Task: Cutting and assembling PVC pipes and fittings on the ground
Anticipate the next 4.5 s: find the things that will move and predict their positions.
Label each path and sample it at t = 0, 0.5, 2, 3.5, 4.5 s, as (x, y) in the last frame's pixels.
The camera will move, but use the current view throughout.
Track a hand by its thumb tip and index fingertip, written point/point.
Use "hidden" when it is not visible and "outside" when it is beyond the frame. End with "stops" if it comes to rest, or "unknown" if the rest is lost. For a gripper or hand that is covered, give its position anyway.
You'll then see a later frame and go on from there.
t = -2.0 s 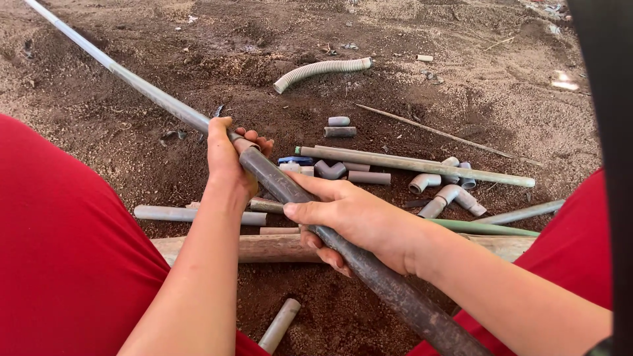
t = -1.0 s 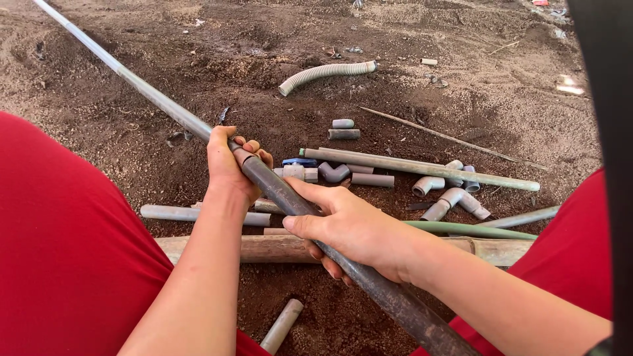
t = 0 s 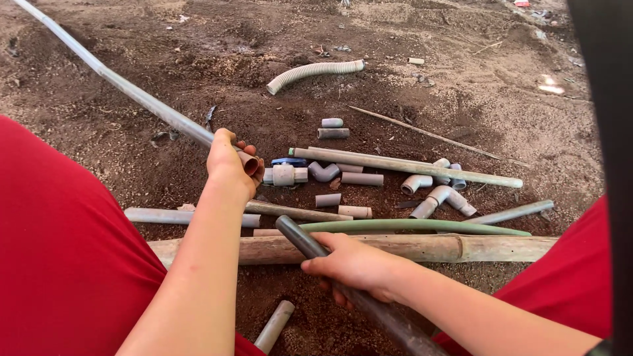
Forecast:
dark gray stained pipe: (358, 295) (344, 285) (297, 288) stops
gray PVC elbow assembly with sockets: (443, 195) (443, 195) (460, 205) (272, 184) (293, 197)
left hand: (226, 135)/(237, 142) (239, 136)/(245, 145) (230, 145)/(246, 153) (226, 143)/(235, 151) (223, 129)/(249, 140)
right hand: (308, 267)/(306, 263) (297, 238)/(299, 257) (417, 209)/(441, 213) (301, 215)/(286, 195) (280, 174)/(288, 180)

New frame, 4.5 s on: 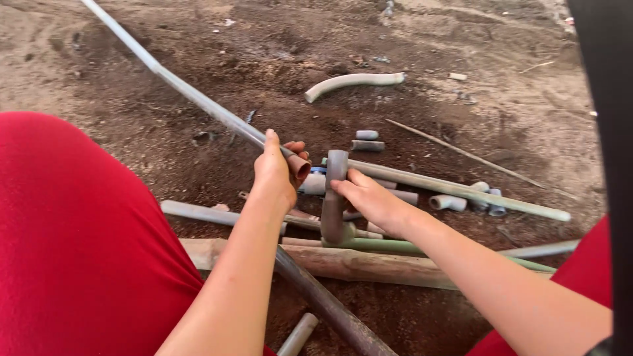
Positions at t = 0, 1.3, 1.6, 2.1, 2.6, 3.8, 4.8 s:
gray PVC elbow assembly with sockets: (334, 210) (366, 234) (374, 240) (368, 237) (350, 210) (331, 232) (355, 238)
left hand: (266, 134)/(290, 146) (300, 138)/(305, 146) (294, 142)/(299, 147) (292, 145)/(296, 151) (300, 144)/(304, 153) (267, 147)/(266, 154) (260, 125)/(258, 151)
right hand: (320, 183)/(326, 189) (341, 203)/(342, 222) (334, 200)/(339, 226) (328, 199)/(332, 220) (335, 197)/(358, 222) (304, 216)/(297, 214) (304, 206)/(298, 222)

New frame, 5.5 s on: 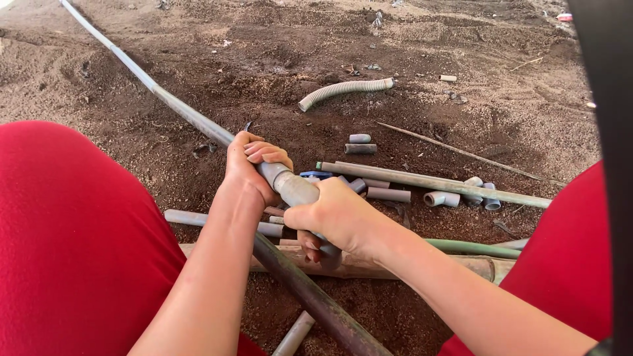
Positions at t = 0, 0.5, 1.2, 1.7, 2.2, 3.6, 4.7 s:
long light gray PVC pipe: (164, 96) (171, 95) (181, 99) (177, 97) (190, 94) (184, 99) (175, 88)
gray PVC elbow assembly with sockets: (311, 204) (296, 208) (307, 200) (325, 204) (319, 200) (315, 200) (318, 214)
left hand: (254, 139)/(240, 148) (227, 133)/(228, 139) (241, 128)/(237, 143) (241, 128)/(234, 140) (240, 131)/(240, 134) (242, 126)/(243, 129) (219, 114)/(224, 124)
right hand: (286, 221)/(297, 224) (281, 234)/(300, 235) (289, 217)/(315, 224) (306, 195)/(298, 206) (308, 226)/(297, 217) (299, 214)/(291, 213) (314, 234)/(311, 205)

